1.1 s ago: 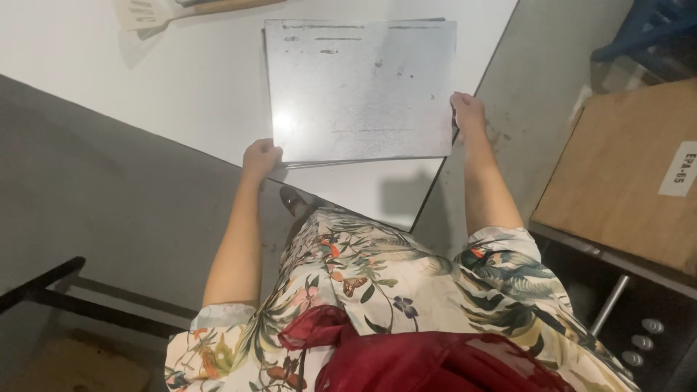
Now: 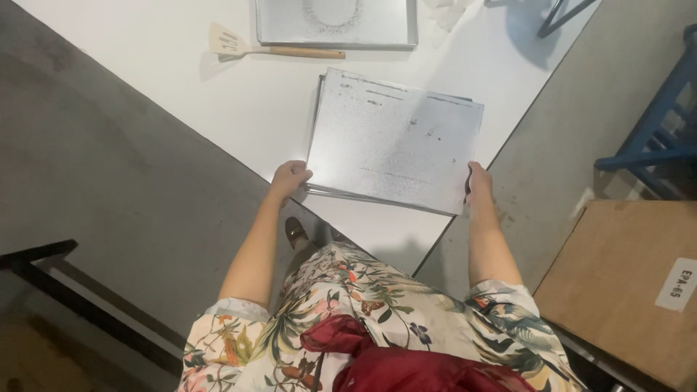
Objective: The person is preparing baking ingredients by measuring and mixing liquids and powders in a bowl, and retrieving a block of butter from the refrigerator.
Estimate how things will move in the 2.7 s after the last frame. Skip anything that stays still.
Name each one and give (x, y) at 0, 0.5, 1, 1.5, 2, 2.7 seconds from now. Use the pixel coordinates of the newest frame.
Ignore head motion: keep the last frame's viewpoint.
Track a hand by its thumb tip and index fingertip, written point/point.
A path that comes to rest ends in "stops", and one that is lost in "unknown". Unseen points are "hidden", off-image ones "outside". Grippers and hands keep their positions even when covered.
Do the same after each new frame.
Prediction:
upside-down metal baking tray: (394, 142) (437, 125) (465, 149) (398, 135) (396, 138) (391, 138)
left hand: (309, 173)/(303, 164) (364, 179)/(356, 166) (386, 198)/(377, 181) (318, 179)/(313, 165) (311, 177)/(307, 167) (287, 178)/(284, 172)
right hand: (471, 161)/(464, 164) (516, 160)/(510, 163) (544, 181)/(536, 180) (478, 154)/(476, 155) (474, 156)/(470, 161) (495, 173)/(488, 173)

